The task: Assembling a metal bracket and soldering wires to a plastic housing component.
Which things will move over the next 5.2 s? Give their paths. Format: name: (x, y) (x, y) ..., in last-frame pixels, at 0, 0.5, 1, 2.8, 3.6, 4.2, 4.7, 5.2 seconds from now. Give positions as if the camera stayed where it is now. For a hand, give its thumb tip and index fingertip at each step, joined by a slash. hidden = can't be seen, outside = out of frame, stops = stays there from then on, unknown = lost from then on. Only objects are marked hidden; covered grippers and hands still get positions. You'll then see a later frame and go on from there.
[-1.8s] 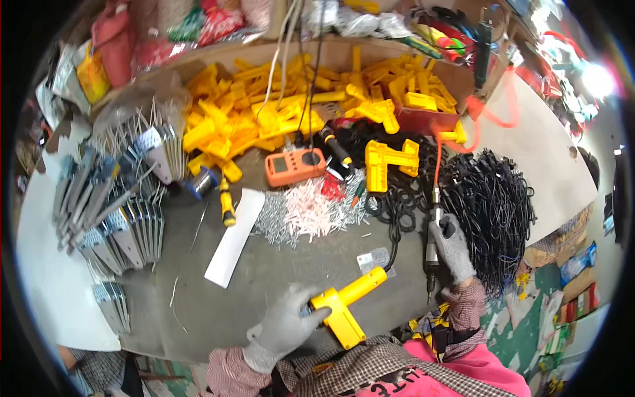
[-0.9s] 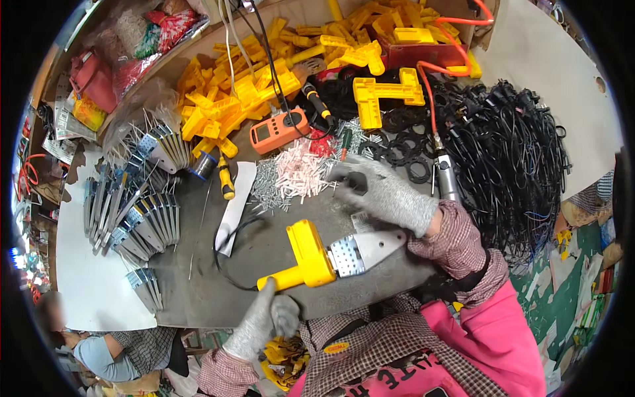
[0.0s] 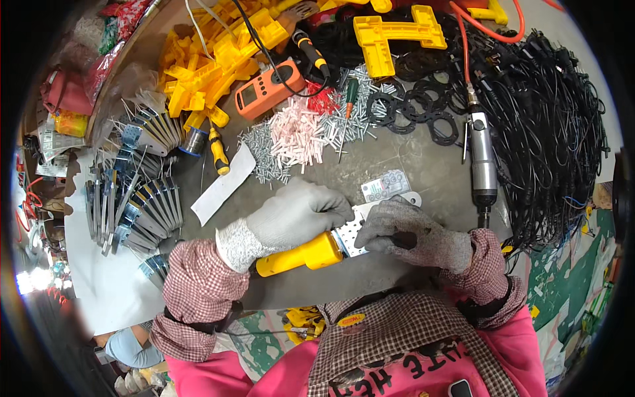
assembled yellow heating tool with metal plate and cord: (325, 247) (325, 249) (332, 246) (332, 227) (329, 220) stops
silver pneumatic screwdriver: (482, 159) (482, 159) (482, 159) (412, 173) (403, 160) (400, 152) (395, 156) (389, 154)
left hand: (340, 221)/(345, 214) (336, 230)/(340, 224) (347, 257)/(337, 225) (351, 239)/(331, 210) (327, 220)/(327, 208) (327, 225)/(327, 207) stops
right hand: (371, 249)/(364, 241) (371, 247)/(364, 240) (356, 260)/(344, 249) (422, 171)/(411, 150) (415, 153)/(420, 119) (419, 152)/(419, 120) (411, 163)/(419, 123) (416, 147)/(412, 122)

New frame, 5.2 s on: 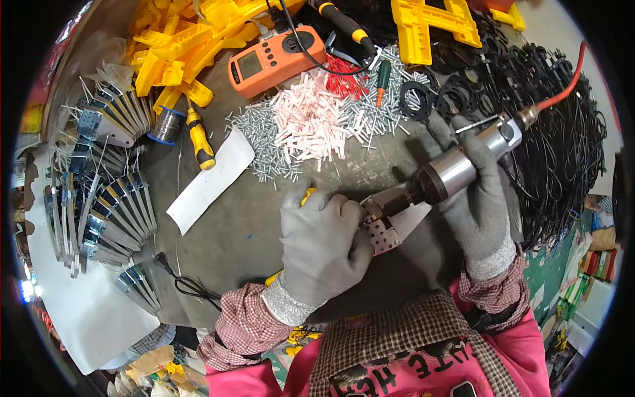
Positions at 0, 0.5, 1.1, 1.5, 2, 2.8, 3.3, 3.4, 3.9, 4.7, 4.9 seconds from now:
assembled yellow heating tool with metal plate and cord: (359, 230) (357, 240) (339, 265) (345, 269) (346, 269) (344, 268) (346, 268) (346, 268) (345, 269) (390, 269) (393, 238)
silver pneumatic screwdriver: (460, 167) (461, 170) (517, 189) (479, 207) (475, 209) (484, 225) (481, 228) (484, 227) (481, 229) (505, 167) (526, 220)
left hand: (350, 236)/(355, 217) (370, 242)/(372, 202) (313, 296)/(307, 298) (322, 295)/(296, 277) (317, 294)/(297, 275) (320, 291)/(297, 278) (319, 292)/(301, 273) (318, 291)/(301, 273) (319, 287)/(302, 272) (381, 325)/(389, 306) (337, 278)/(348, 245)
right hand: (473, 156)/(461, 124) (467, 160)/(433, 137) (546, 214)/(544, 146) (489, 197)/(472, 165) (486, 196)/(471, 167) (495, 219)/(487, 186) (492, 218)/(473, 182) (494, 229)/(489, 192) (490, 219)/(478, 192) (518, 133)/(529, 100) (259, 229)/(224, 229)

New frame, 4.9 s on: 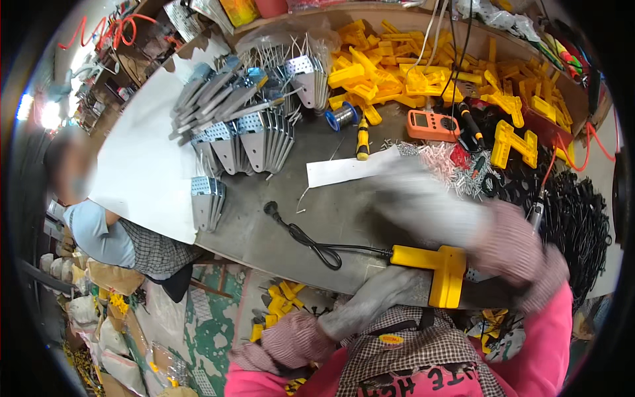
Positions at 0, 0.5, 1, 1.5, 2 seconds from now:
assembled yellow heating tool with metal plate and cord: (447, 268) (397, 233) (417, 239) stops
white sheet of green stickers: (351, 169) (351, 169) (353, 166) (374, 168) (375, 200)
left hand: (406, 276)/(413, 266) (462, 200)/(449, 207) (346, 185)/(343, 182) (360, 180)/(360, 176) (365, 169)/(371, 161)
right hand: (390, 207)/(376, 191) (331, 21)/(339, 8) (443, 111)/(439, 109) (394, 142)/(401, 138) (386, 170)/(386, 148)

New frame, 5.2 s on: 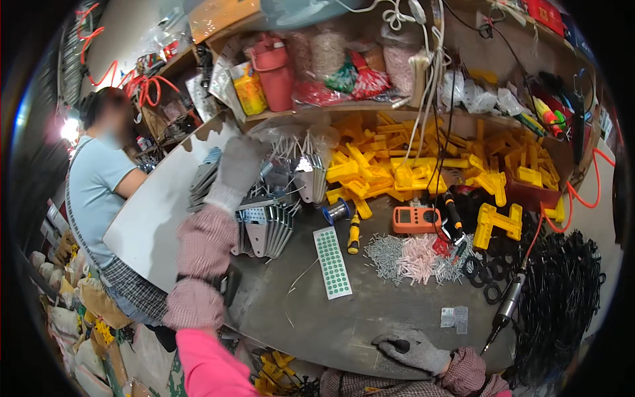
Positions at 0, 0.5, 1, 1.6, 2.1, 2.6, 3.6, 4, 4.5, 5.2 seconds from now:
perforated metal heating plate with wires: hidden (333, 267) (330, 284) (411, 344) (408, 325) (428, 338) (420, 324) (417, 337) (419, 337) (409, 335)
yellow plastic housing half: (487, 221) (487, 221) (487, 221) (487, 221) (487, 221) (487, 221) (381, 348) (366, 340) (366, 344) (367, 352)
black plastic ring: hidden hidden hidden hidden (381, 332) (364, 338) (385, 336) (392, 336) hidden hidden
left hand: (261, 155)/(263, 153) (319, 250)/(322, 232) (336, 296)/(323, 264) (393, 360)/(410, 322) (383, 355)/(400, 305) (367, 359)/(379, 317) (380, 343)/(387, 299) (376, 340)/(373, 310) (370, 372)/(395, 325) (371, 377)/(401, 341)
right hand: (382, 347)/(379, 342) (377, 355)/(371, 344) (376, 352)/(371, 334) (422, 353)/(423, 325) (408, 351)/(402, 336) (388, 349)/(382, 332) (456, 315)/(456, 287) (426, 345)/(429, 315) (438, 286)/(434, 265) (412, 337)/(414, 332)

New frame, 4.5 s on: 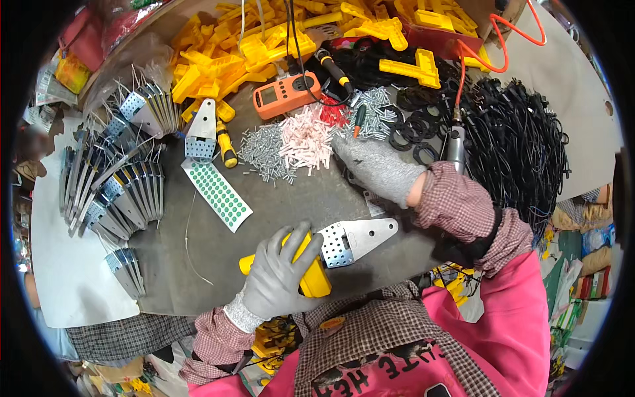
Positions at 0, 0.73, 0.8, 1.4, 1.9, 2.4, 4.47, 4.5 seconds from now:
silver pneumatic screwdriver: (455, 151) (455, 151) (455, 151) (455, 151) (455, 151) (455, 151) (407, 192) (406, 193)
perforated metal heating plate with wires: (352, 240) (337, 244) (335, 244) (363, 228) (357, 236) (345, 235) stops
yellow plastic housing half: (303, 262) (306, 269) (306, 269) (315, 272) (315, 272) (316, 278) stops
left hand: (318, 301)/(314, 238) (319, 308)/(329, 256) (318, 308)/(327, 256) (327, 304)/(332, 256) (325, 302)/(329, 247) (330, 303)/(325, 242) (328, 306)/(336, 259) (329, 307)/(335, 260)
right hand: (352, 168)/(336, 145) (342, 245)/(341, 239) (337, 247)/(336, 238) (340, 252)/(323, 234) (383, 179)/(381, 168) (348, 267)/(337, 259) (414, 178)/(405, 163) (414, 178)/(406, 161)

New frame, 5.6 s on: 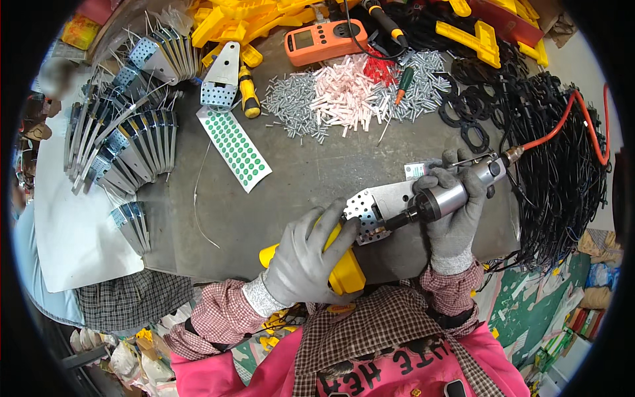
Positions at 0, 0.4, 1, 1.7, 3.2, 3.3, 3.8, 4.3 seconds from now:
silver pneumatic screwdriver: (456, 191) (485, 157) (506, 124) stops
perforated metal heating plate with wires: (379, 209) (387, 211) (353, 224) (360, 200) (323, 212) stops
yellow plastic housing half: (337, 256) (297, 243) (401, 232) (400, 203) (372, 234) stops
black plastic ring: hidden hidden (381, 223) (377, 198) (345, 228) stops
black power cord: hidden hidden hidden (600, 149) (461, 160) (460, 162) stops
small white insulating sleeve: hidden hidden hidden hidden (338, 158) (338, 159) (354, 171) (372, 155)
left hand: (345, 288)/(353, 225) (367, 255)/(357, 218) (328, 124)/(330, 124) (343, 174)/(346, 170) (340, 161)/(341, 148) (339, 166)/(339, 152) (350, 179)/(354, 163) (322, 123)/(328, 114)
right hand: (469, 174)/(454, 155) (496, 137)/(472, 127) (412, 247)/(386, 228) (609, 150)/(602, 132) (382, 168)/(376, 159) (381, 176)/(378, 166) (379, 176)/(377, 164) (392, 151)/(382, 137)

